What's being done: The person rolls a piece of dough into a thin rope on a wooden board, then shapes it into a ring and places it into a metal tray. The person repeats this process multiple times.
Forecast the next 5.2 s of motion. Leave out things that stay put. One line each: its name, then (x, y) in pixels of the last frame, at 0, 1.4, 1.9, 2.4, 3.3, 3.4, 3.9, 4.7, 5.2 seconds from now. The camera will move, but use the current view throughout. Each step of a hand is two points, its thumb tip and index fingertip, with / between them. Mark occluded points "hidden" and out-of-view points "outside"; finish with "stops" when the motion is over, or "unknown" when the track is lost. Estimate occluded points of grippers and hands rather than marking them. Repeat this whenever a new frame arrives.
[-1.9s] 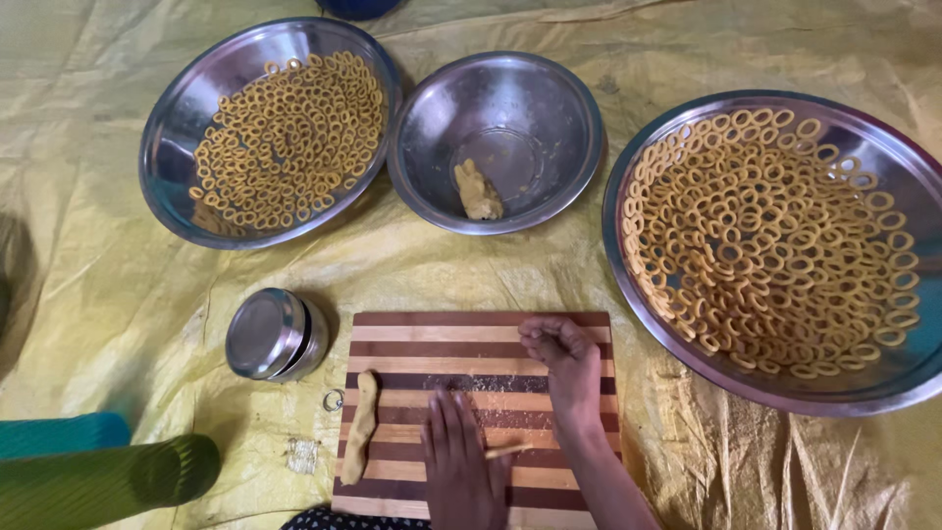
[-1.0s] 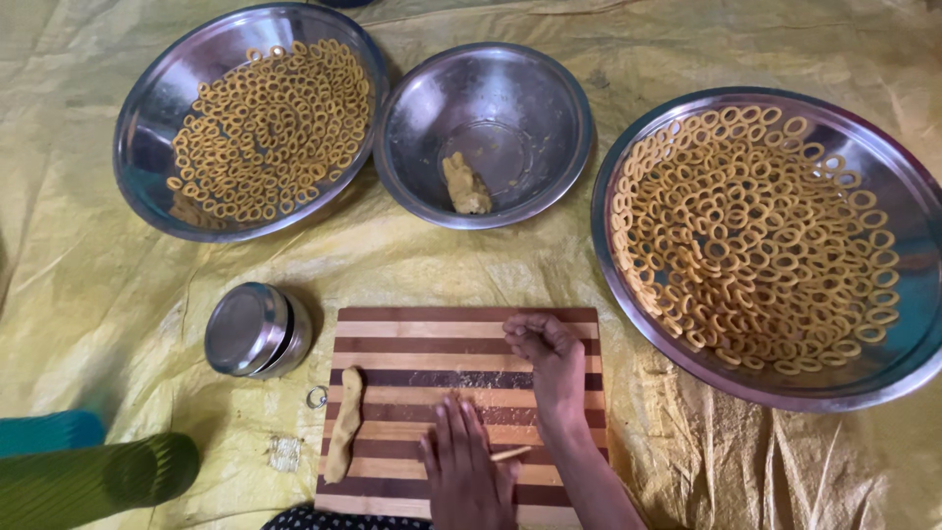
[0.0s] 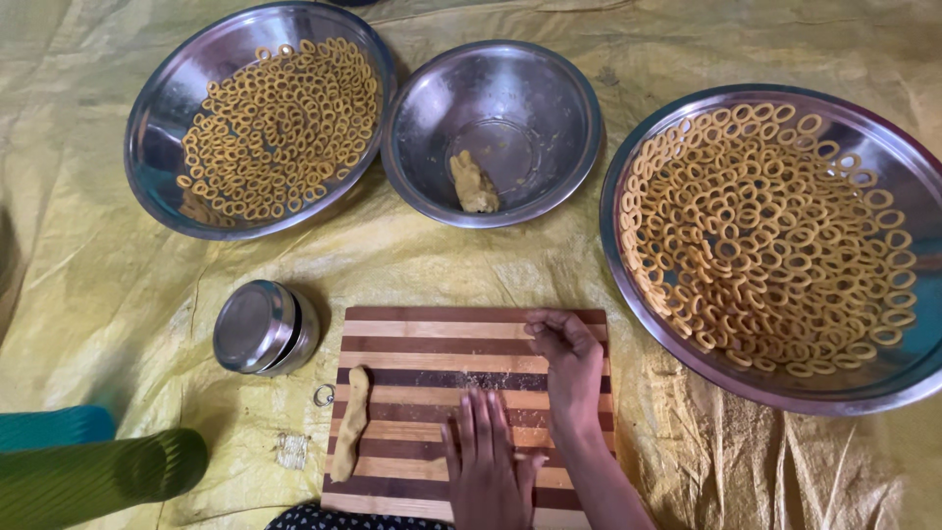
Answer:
thin dough rope: hidden (474, 375) (496, 427) (503, 412) (524, 387) (532, 415) (509, 424) (472, 439) (475, 393)
left hand: (545, 449)/(486, 396) (465, 291)/(416, 243) (489, 395)/(431, 356) (495, 363)/(439, 322) (518, 333)/(462, 294) (529, 394)/(480, 349) (539, 347)/(493, 305) (557, 426)/(530, 378) (571, 354)/(537, 303)
right hand: (538, 330)/(532, 317) (542, 328)/(531, 312) (539, 328)/(531, 314) (541, 329)/(532, 314) (545, 325)/(536, 311) (544, 325)/(537, 312) (548, 326)/(543, 310) (563, 321)/(557, 306) (572, 322)/(558, 305)

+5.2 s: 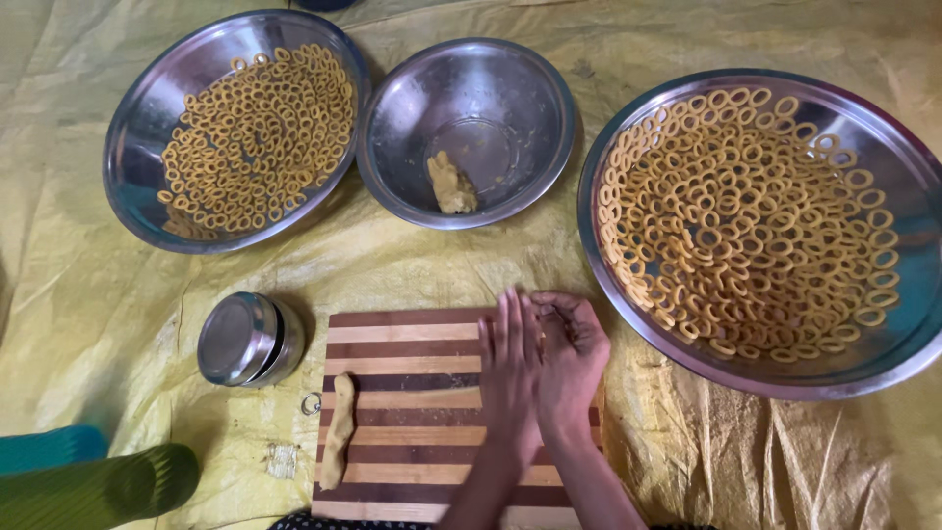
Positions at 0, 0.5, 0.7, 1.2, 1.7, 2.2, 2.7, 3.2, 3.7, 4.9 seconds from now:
thin dough rope: (464, 390) (467, 387) (468, 369) (489, 438) (479, 443) (452, 448) (448, 456) (443, 450) (426, 461) (412, 460)
left hand: (557, 347)/(521, 297) (552, 343)/(520, 293) (529, 308)/(508, 256) (573, 519)/(572, 456) outside (405, 460)/(424, 432) (415, 487)/(437, 480) (418, 485)/(427, 482) (398, 470)/(409, 462) (381, 496)/(388, 486)
right hand: (554, 316)/(539, 300) (551, 317)/(538, 306) (548, 316)/(541, 301) (544, 325)/(536, 310) (453, 398)/(450, 393) (458, 447)/(447, 442) (447, 482)/(452, 466) (442, 476)/(436, 451) (425, 491)/(416, 482) (436, 472)/(433, 460)

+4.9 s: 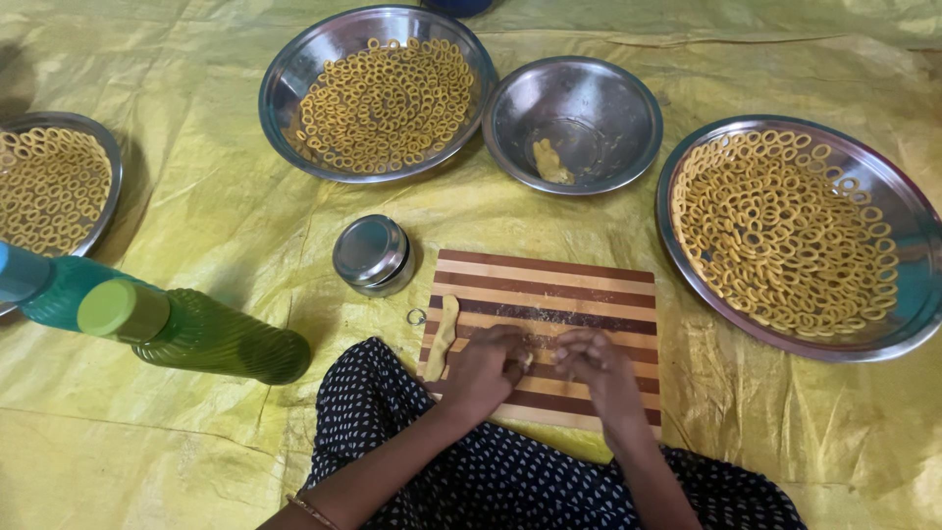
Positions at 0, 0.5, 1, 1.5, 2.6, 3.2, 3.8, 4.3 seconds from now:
thin dough rope: (536, 350) (538, 349) (543, 357) (541, 362) (535, 363) (577, 379) stops
small dough ring: hidden (526, 349) (539, 359) (536, 365) (530, 361) (551, 346) (644, 309) (716, 280)
left hand: (523, 363)/(527, 358) (512, 351)/(522, 352) (529, 357)/(532, 357) (531, 361)/(531, 360) (526, 360)/(526, 355) (520, 348)/(523, 344) (510, 339)/(515, 341) (509, 338)/(517, 338)
right hand: (566, 352)/(558, 348) (555, 357)/(547, 338) (545, 361)/(540, 347) (545, 361)/(535, 352) (540, 365)/(537, 353) (571, 355)/(563, 337) (738, 290)/(738, 277) (728, 286)/(727, 275)

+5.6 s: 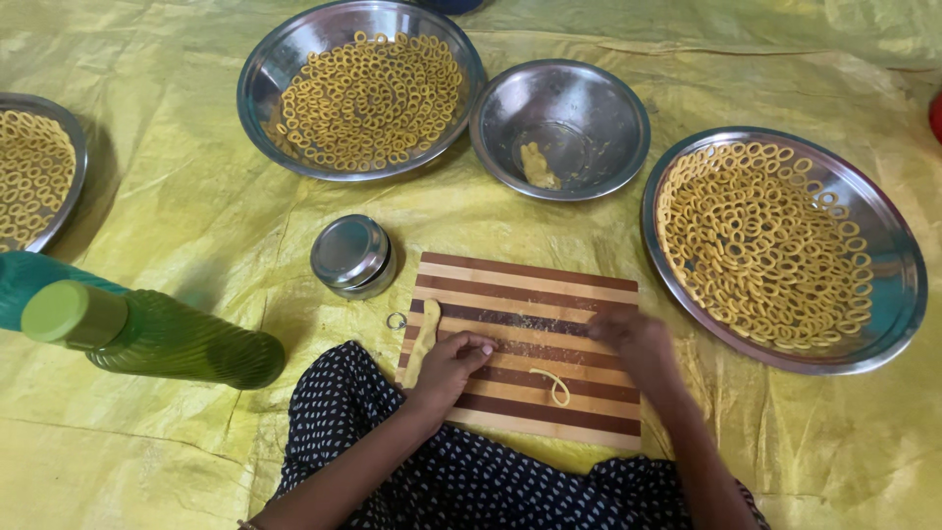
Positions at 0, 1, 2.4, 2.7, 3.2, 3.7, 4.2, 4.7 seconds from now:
thin dough rope: (558, 387) (526, 370) (512, 358) (512, 359) (519, 357) stops
small dough ring: hidden hidden hidden hidden (516, 356) (511, 349) (514, 345) (494, 330)
left hand: (490, 347)/(496, 349) (515, 366)/(524, 363) (502, 353)/(507, 352) (502, 363)/(509, 353) (502, 365)/(512, 357) (505, 361)/(508, 354) (508, 355)/(512, 344) (484, 332)/(493, 331)
right hand: (596, 329)/(593, 326) (544, 354)/(538, 338) (526, 364)/(519, 359) (516, 371)/(518, 356) (519, 366)/(527, 353) (523, 365)/(517, 346) (519, 363)/(513, 358) (523, 364)/(519, 354)

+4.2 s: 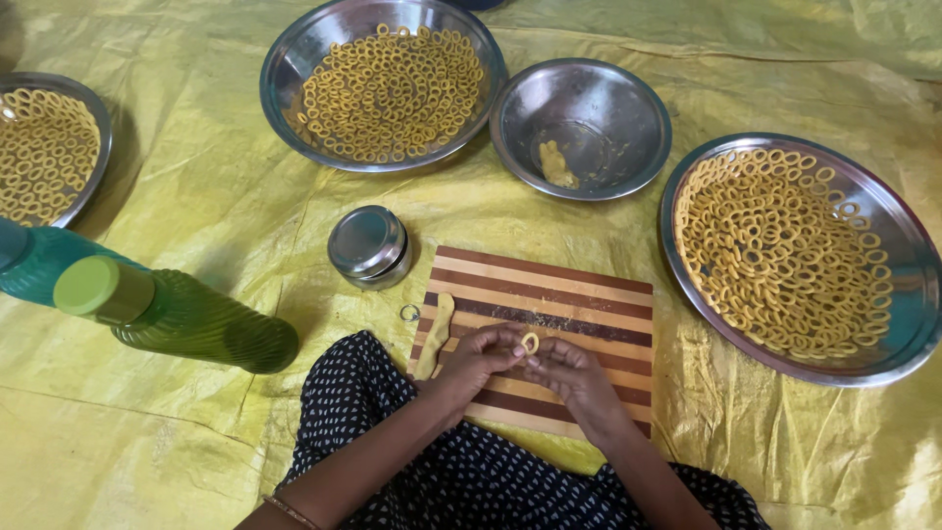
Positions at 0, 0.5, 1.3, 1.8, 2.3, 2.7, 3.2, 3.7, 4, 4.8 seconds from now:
thin dough rope: (536, 353) (535, 353) (535, 357) (536, 357) (533, 356) (538, 363) (546, 372) stops
small dough ring: (530, 343) (510, 327) (510, 334) (511, 336) (512, 352) (512, 355) (519, 357) (518, 358) (517, 354) (514, 350)
left hand: (524, 353)/(527, 342) (500, 329)/(509, 329) (500, 327)/(512, 330) (498, 324)/(515, 333) (504, 335)/(513, 337) (502, 335)/(508, 335) (507, 350)/(517, 345) (508, 359)/(513, 350) (507, 349)/(511, 351) (507, 353)/(506, 348)
right hand: (534, 362)/(528, 356) (538, 363)/(534, 353) (533, 372)/(536, 355) (535, 368)/(534, 349) (540, 366)/(540, 352) (516, 368)/(516, 353) (533, 356)/(528, 350) stops

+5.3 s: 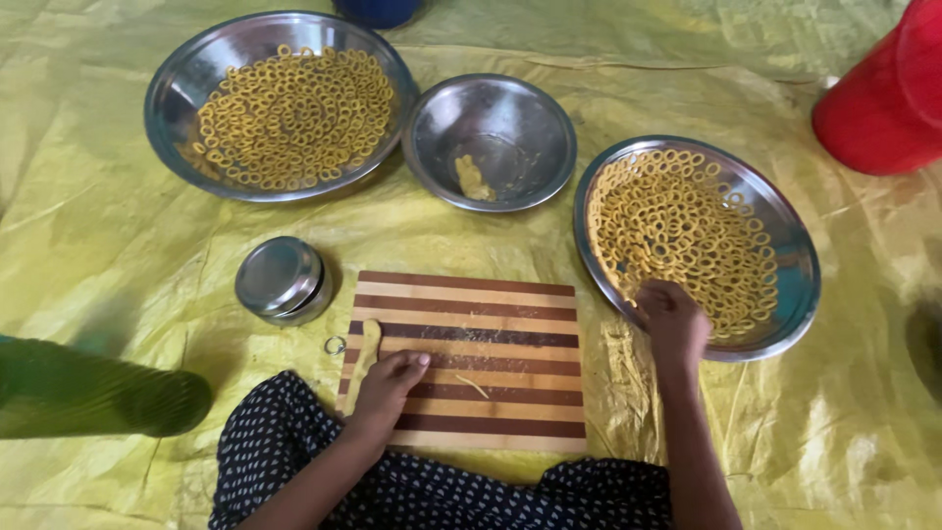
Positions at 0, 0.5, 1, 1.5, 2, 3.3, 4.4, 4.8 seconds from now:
thick dough log: (364, 362) (364, 362) (364, 362) (364, 362) (364, 362) (419, 375) (375, 350) (378, 338)
left hand: (425, 356)/(432, 368) (429, 359)/(439, 368) (428, 359)/(438, 368) (425, 358)/(437, 367) (425, 356)/(436, 367) (414, 353)/(403, 339) (405, 377)/(371, 330) (380, 383)/(373, 355)
right hand: (643, 298)/(645, 286) (651, 305)/(650, 299) (653, 305)/(645, 299) (650, 308)/(647, 307) (640, 303)/(639, 295) (450, 416)/(450, 398) (447, 424)/(482, 384) (483, 331)/(532, 313)

